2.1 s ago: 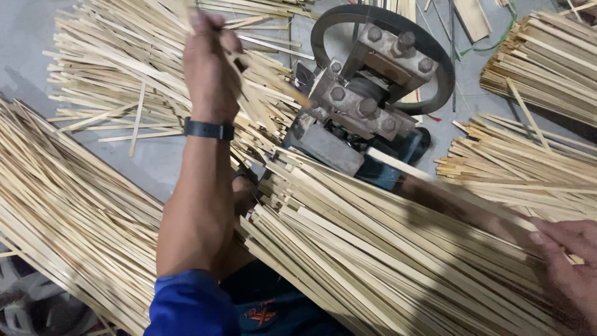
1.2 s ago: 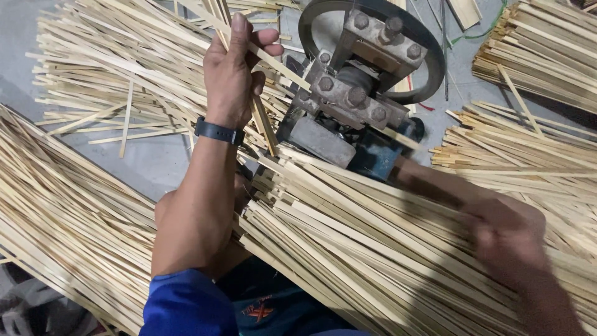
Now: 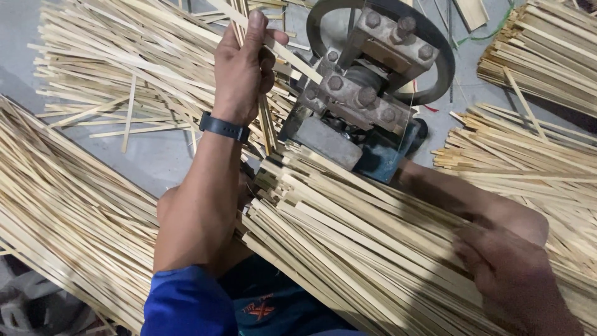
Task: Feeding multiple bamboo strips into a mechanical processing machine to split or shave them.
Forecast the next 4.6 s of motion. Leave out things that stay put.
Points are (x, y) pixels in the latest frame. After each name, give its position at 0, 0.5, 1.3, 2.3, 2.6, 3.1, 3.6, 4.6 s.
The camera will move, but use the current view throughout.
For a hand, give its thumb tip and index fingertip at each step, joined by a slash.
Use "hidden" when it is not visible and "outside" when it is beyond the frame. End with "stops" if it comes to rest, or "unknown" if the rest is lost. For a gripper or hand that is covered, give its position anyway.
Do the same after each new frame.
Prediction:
bundle of shaved bamboo strips: (248, 61) (207, 51) (247, 62) (242, 60) (229, 53) (220, 56) (240, 61) (59, 73)
thin bamboo strip: hidden (436, 167) (249, 30) hidden hidden hidden hidden hidden
thin bamboo strip: hidden hidden (492, 192) (295, 66) (243, 28) hidden hidden hidden
thin bamboo strip: hidden hidden hidden hidden hidden (427, 157) (360, 110) hidden
left hand: (253, 15)/(262, 31) (184, 3)/(208, 13) (251, 15)/(261, 31) (250, 14)/(256, 31) (225, 4)/(237, 21) (226, 10)/(232, 25) (250, 13)/(256, 27) (6, 47)/(30, 34)
right hand: (454, 248)/(462, 239) (495, 200)/(493, 198) (518, 201)/(513, 203) (450, 222)/(453, 215) (484, 229)/(483, 228) (467, 202)/(465, 179) (467, 219)/(464, 216) (437, 228)/(439, 210)

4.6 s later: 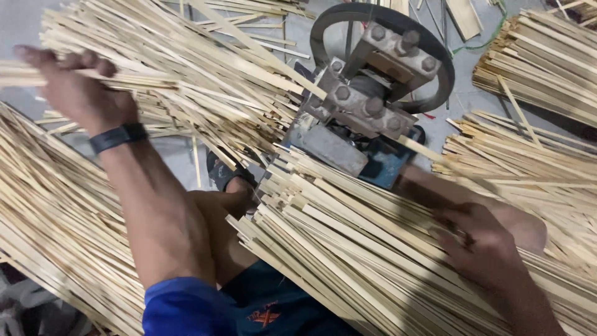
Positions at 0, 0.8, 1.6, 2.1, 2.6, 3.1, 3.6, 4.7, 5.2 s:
bundle of shaved bamboo strips: (70, 77) (178, 56) (250, 66) (208, 52) (242, 64) (237, 61) (199, 53) (246, 66) (208, 56)
thin bamboo strip: hidden (452, 176) (251, 43) hidden hidden hidden hidden hidden hidden
thin bamboo strip: hidden hidden hidden (430, 165) (317, 85) (253, 37) hidden hidden hidden
thin bamboo strip: hidden hidden hidden hidden hidden hidden (485, 209) (249, 44) hidden
left hand: (21, 50)/(44, 38) (159, 4)/(178, 17) (258, 26)/(260, 38) (205, 11)/(215, 28) (253, 22)/(251, 31) (244, 18)/(244, 30) (202, 12)/(208, 33) (254, 22)/(256, 33) (201, 8)/(215, 25)
right hand: (438, 235)/(440, 218) (518, 218)/(517, 207) (495, 243)/(493, 232) (454, 191)/(452, 175) (448, 219)/(454, 206) (487, 253)/(486, 243) (560, 249)/(556, 254) (502, 251)/(494, 249) (514, 228)/(512, 209)

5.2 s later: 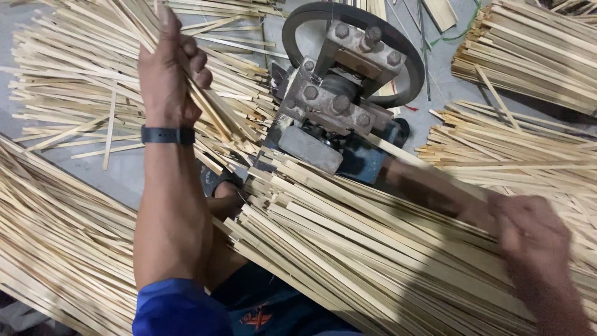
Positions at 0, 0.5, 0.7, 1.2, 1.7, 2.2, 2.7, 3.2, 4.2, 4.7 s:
bundle of shaved bamboo strips: (177, 63) (215, 68) (213, 69) (167, 57) (212, 68) (157, 56) (202, 66) (208, 67) stops
thin bamboo strip: (434, 171) (339, 112) (283, 80) hidden hidden hidden hidden hidden hidden hidden
thin bamboo strip: hidden hidden hidden (414, 160) (318, 105) hidden hidden hidden hidden hidden
thin bamboo strip: hidden hidden hidden hidden hidden (433, 170) (369, 126) (220, 41) hidden hidden
thin bamboo strip: hidden hidden hidden hidden hidden hidden hidden hidden (328, 110) (216, 37)
left hand: (163, 15)/(182, 31) (223, 29)/(224, 33) (219, 28)/(223, 33) (158, 13)/(174, 33) (217, 26)/(221, 33) (122, 10)/(158, 13) (203, 19)/(205, 27) (206, 17)/(209, 28) (219, 30)/(219, 30) (222, 29)/(222, 30)
right hand: (498, 214)/(494, 196) (450, 251)/(453, 240) (503, 250)/(497, 243) (470, 206)/(462, 182) (439, 222)/(437, 215) (475, 202)/(473, 190) (423, 219)/(420, 205) (450, 229)/(452, 228) (430, 219)/(432, 204) (442, 230)/(448, 232)

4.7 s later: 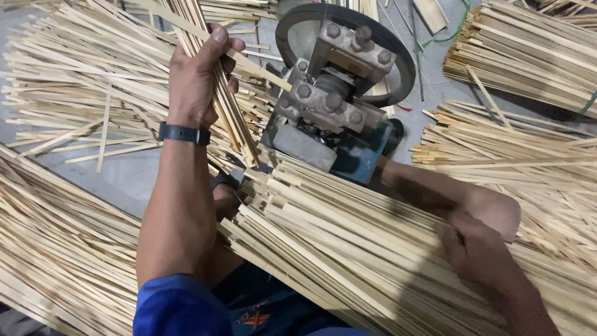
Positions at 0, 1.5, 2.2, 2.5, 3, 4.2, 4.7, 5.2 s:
bundle of shaved bamboo strips: (211, 70) (200, 62) (207, 68) (201, 64) (203, 66) (130, 53) (205, 62) (201, 59)
thin bamboo strip: hidden (452, 183) (222, 45) (219, 47) hidden hidden hidden hidden
thin bamboo strip: hidden hidden (472, 197) (455, 182) (368, 134) hidden hidden hidden
thin bamboo strip: hidden hidden hidden hidden hidden hidden (370, 133) (224, 43)
left hand: (221, 34)/(221, 35) (210, 32)/(208, 34) (217, 33)/(214, 27) (196, 20)/(204, 27) (208, 29)/(206, 29) (106, 9)/(124, 23) (221, 32)/(213, 28) (203, 17)/(203, 12)
right hand: (438, 231)/(444, 232) (523, 225)/(528, 216) (506, 227)/(501, 219) (496, 207)/(494, 191) (413, 224)/(420, 203) unknown

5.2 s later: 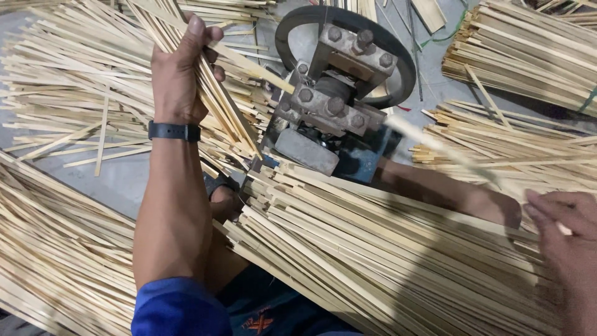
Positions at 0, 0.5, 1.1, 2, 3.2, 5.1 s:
bundle of shaved bamboo strips: (196, 65) (174, 61) (202, 65) (196, 64) (195, 65) hidden
thin bamboo strip: (494, 182) (368, 137) (221, 47) hidden hidden hidden
thin bamboo strip: hidden hidden (483, 184) (266, 76) hidden hidden
left hand: (197, 24)/(197, 18) (176, 25)/(171, 24) (209, 29)/(211, 29) (213, 35)/(211, 28) (218, 46)/(208, 31) unknown
right hand: (536, 209)/(537, 198) (413, 210)/(412, 195) (512, 204)/(511, 200) (447, 217)/(443, 214) (443, 213)/(437, 207) (549, 234)/outside

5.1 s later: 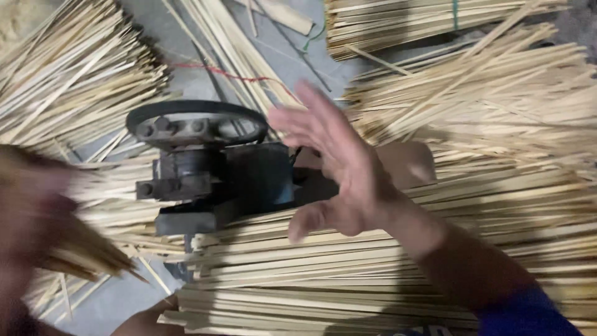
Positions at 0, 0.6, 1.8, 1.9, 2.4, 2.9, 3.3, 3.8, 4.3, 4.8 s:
thin bamboo strip: hidden hidden (360, 151) (354, 150) (235, 174) (123, 182) (25, 189) (21, 192) (63, 198) (39, 203)
thin bamboo strip: hidden hidden hidden hidden hidden hidden (360, 165) (243, 171) (32, 179) hidden
right hand: (299, 219)/(309, 92) (500, 46)/(491, 63) (428, 149)/(421, 148) (424, 148)/(418, 148) (321, 181)/(307, 175) (353, 195)/(353, 179) (425, 166)/(420, 164) (352, 178)/(348, 159) (363, 194)/(364, 188) (389, 168)/(388, 165)

